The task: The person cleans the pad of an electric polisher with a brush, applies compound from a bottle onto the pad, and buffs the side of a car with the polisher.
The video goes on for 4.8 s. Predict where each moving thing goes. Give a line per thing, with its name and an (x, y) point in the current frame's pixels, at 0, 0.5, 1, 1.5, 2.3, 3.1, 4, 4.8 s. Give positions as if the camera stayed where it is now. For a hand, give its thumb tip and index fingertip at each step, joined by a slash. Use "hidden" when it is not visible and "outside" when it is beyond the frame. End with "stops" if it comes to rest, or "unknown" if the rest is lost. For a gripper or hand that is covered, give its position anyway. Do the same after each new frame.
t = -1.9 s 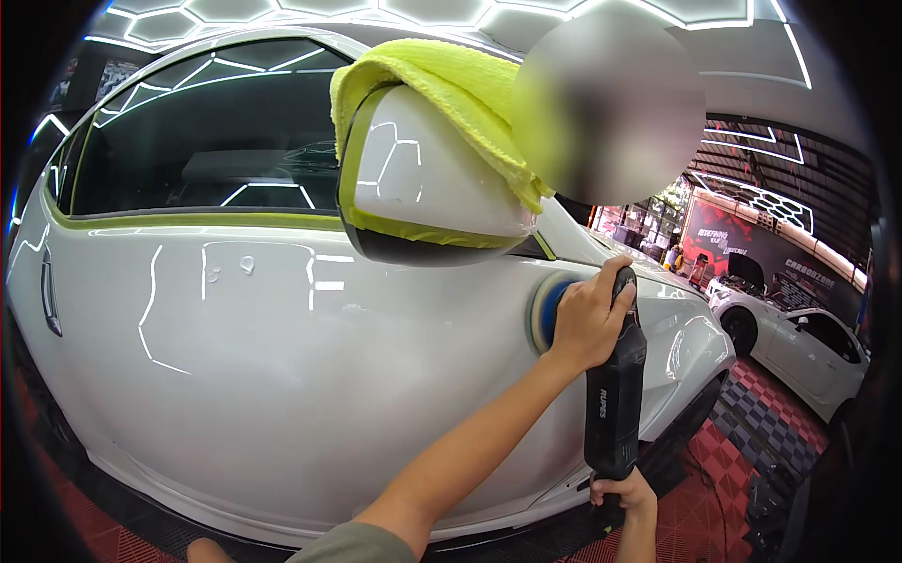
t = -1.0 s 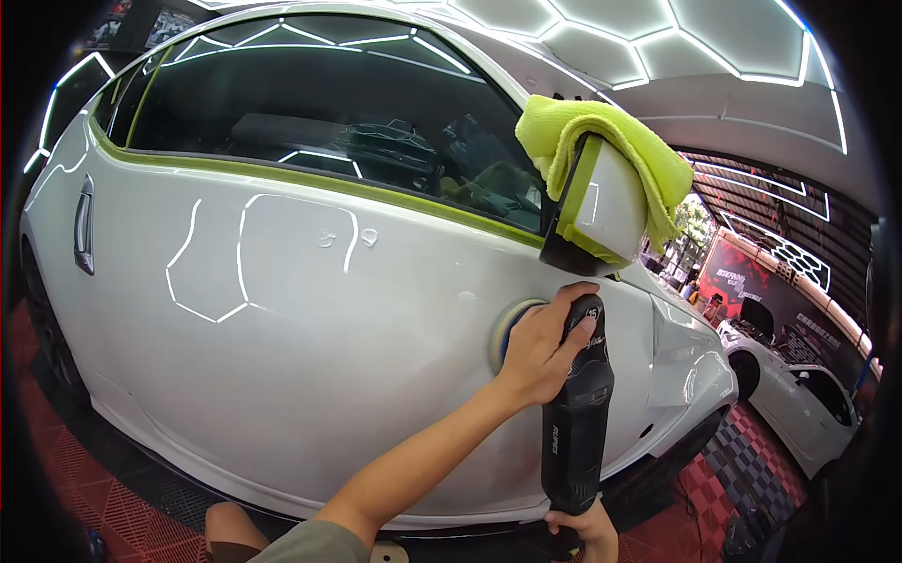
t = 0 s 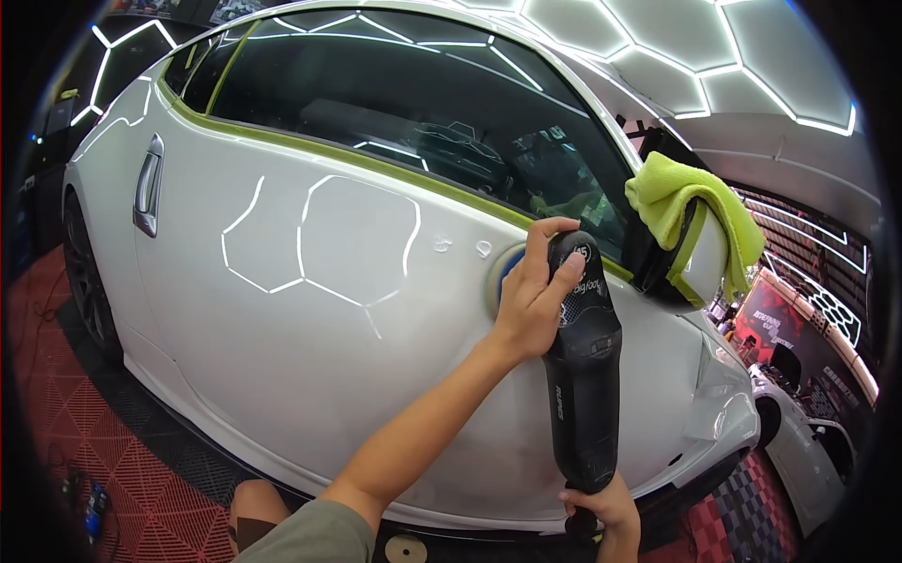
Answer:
black electric polisher: (582, 355) (545, 333) (506, 310) (469, 296) (575, 340) (595, 357) (644, 387) (681, 398)
left hand: (576, 255)/(571, 225) (522, 221)/(518, 191) (463, 189)/(466, 165) (422, 166)/(436, 139) (569, 231)/(569, 205) (598, 259)/(597, 227) (635, 322)/(608, 280) (690, 339)/(669, 357)
right hand: (558, 496)/(567, 474) (534, 486)/(547, 464) (513, 475)/(523, 445) (479, 465)/(501, 453) (541, 491)/(555, 468) (571, 489)/(574, 471) (654, 479)/(650, 458) (660, 492)/(664, 478)

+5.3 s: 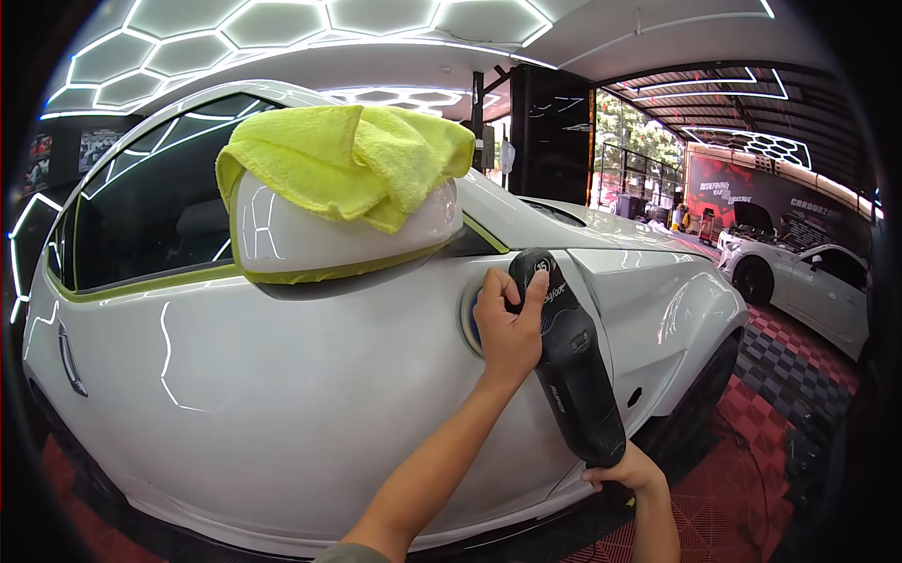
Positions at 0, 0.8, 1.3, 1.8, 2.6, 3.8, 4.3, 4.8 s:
black electric polisher: (568, 355) (608, 363) (528, 390) (318, 428) (214, 448) (616, 409) (606, 435) (428, 460)
left hand: (541, 269)/(509, 300) (612, 274)/(584, 293) (513, 300)/(485, 315) (227, 351)/(233, 309) (143, 402)/(154, 367) (630, 346)/(630, 323) (633, 380)/(634, 355) (362, 435)/(362, 390)
right hand: (582, 477)/(583, 445) (599, 476)/(600, 460) (521, 518)/(527, 491) (386, 554)/(409, 533) (272, 548)/(294, 510) (585, 504)/(589, 477) (573, 524)/(577, 499) (453, 554)/(466, 538)

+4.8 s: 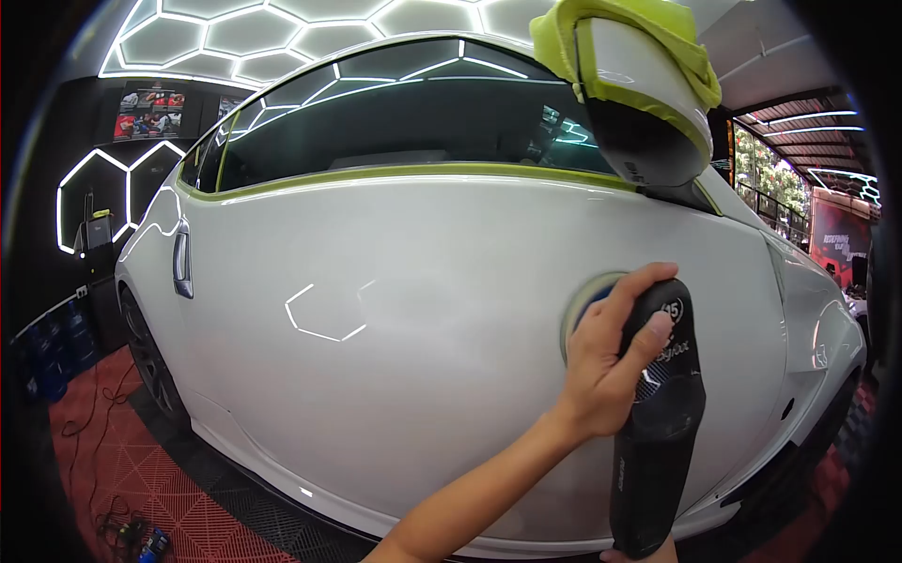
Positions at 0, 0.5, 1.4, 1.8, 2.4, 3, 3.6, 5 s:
black electric polisher: (658, 408) (358, 386) (546, 467) (696, 461) (773, 458) (628, 484) (435, 473) (609, 491)
left hand: (666, 316)/(666, 263) (271, 291)/(298, 247) (524, 419)/(544, 351) (744, 415)/(737, 363) (818, 416)/(822, 397) (664, 470)/(680, 416) (355, 458)/(377, 412) (625, 484)/(644, 424)
right hand: (600, 556)/(616, 539) (408, 528)/(441, 497) outside/(564, 530) outside/(657, 524) (688, 545)/(696, 530) outside/(603, 544) outside/(474, 548) outside/(609, 541)

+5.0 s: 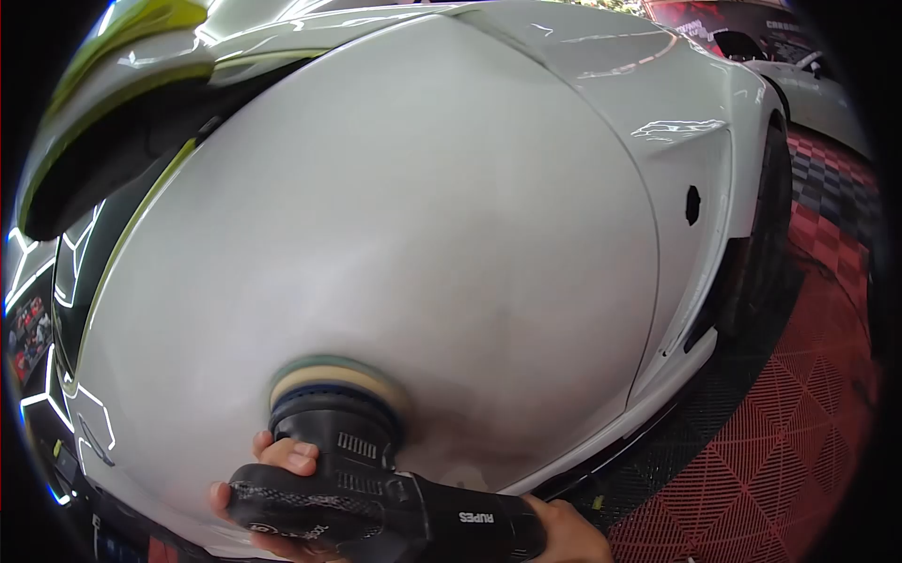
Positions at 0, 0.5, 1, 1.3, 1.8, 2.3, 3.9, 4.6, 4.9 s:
black electric polisher: (378, 500) (652, 333) (662, 328) (643, 326) (623, 349) (629, 353) hidden (219, 498) (172, 497)
left hand: (252, 541)/(207, 468) (722, 285)/(694, 201) (736, 241)/(713, 173) (731, 222)/(694, 148) (719, 231)/(673, 142) (728, 245)/(690, 161) unknown
right hand: (514, 553)/(507, 506) (625, 481)/(629, 420) (618, 501)/(602, 446) (605, 513)/(592, 430) (603, 514)/(584, 425) (560, 527)/(596, 425) unknown

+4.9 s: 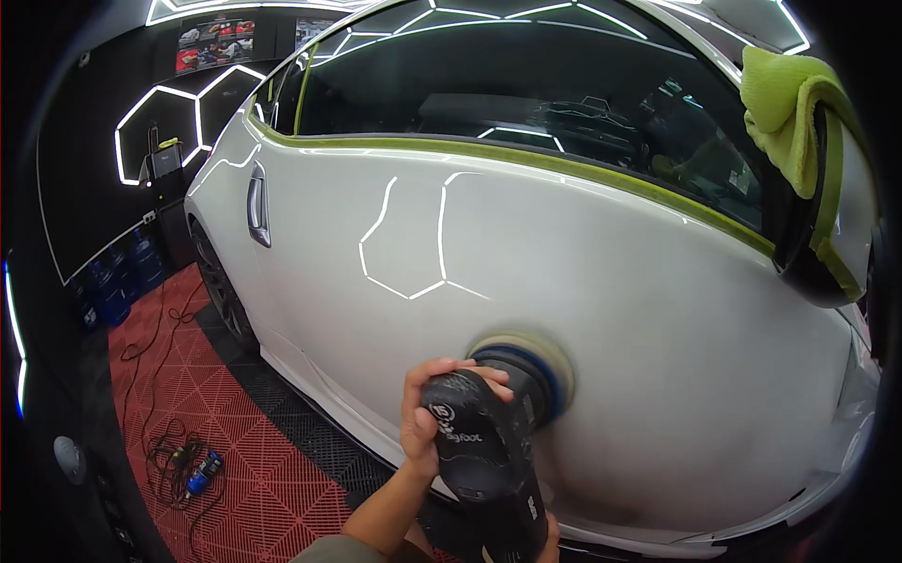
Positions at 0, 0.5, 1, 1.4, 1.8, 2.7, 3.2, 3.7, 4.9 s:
black electric polisher: (493, 450) (433, 407) (693, 488) (773, 508) (799, 516) (685, 457) (489, 393) (399, 342) (797, 459)
left hand: (421, 416)/(455, 353) (333, 321)/(369, 268) (729, 446)/(734, 368) (824, 476)/(828, 427) unknown
right hand: (491, 556)/(537, 513) (458, 536)/(513, 474) outside/(681, 525) outside/(736, 541) outside/(733, 561) outside/(670, 526) (495, 546)/(559, 476) (418, 507)/(487, 441) outside/(761, 506)

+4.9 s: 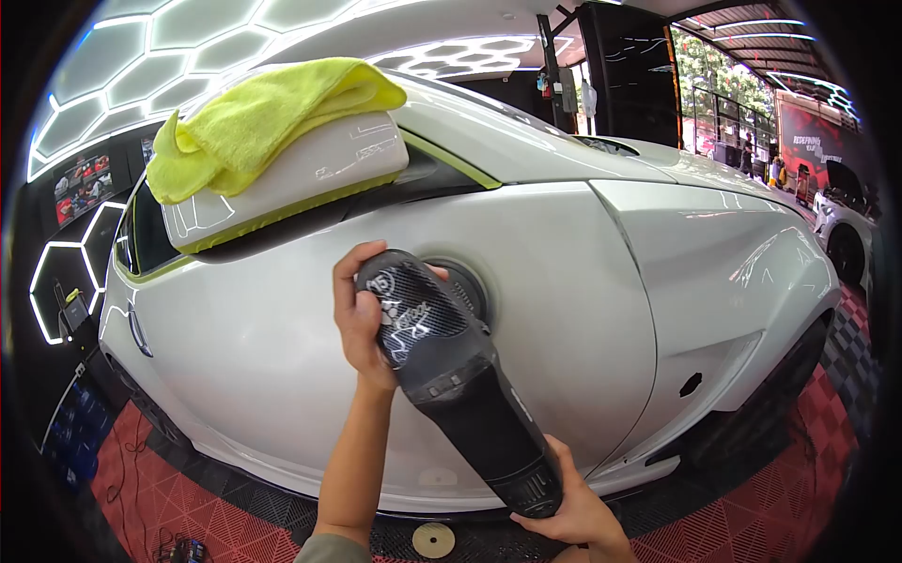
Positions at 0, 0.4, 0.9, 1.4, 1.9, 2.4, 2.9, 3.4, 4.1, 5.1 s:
black electric polisher: (451, 373) (618, 367) (626, 348) (422, 372) (247, 353) (184, 352) (165, 343) (184, 329) (238, 332) (356, 341)
left hand: (362, 287)/(380, 237) (592, 266)/(596, 226) (601, 249)/(601, 210) (307, 310)/(319, 264) (176, 306)/(183, 274) (139, 313)/(148, 286) (125, 306)/(134, 282) (137, 282)/(149, 253) (173, 274)/(188, 238) (242, 289)/(258, 255)
right hand: (509, 515)/(536, 433) (606, 509)/(626, 443) (616, 495)/(629, 448) (509, 508)/(533, 453) (339, 487)/(373, 423) (248, 454)/(257, 393) (212, 431)/(232, 374) (243, 430)/(261, 363) (316, 461)/(351, 384) (484, 473)/(496, 372)

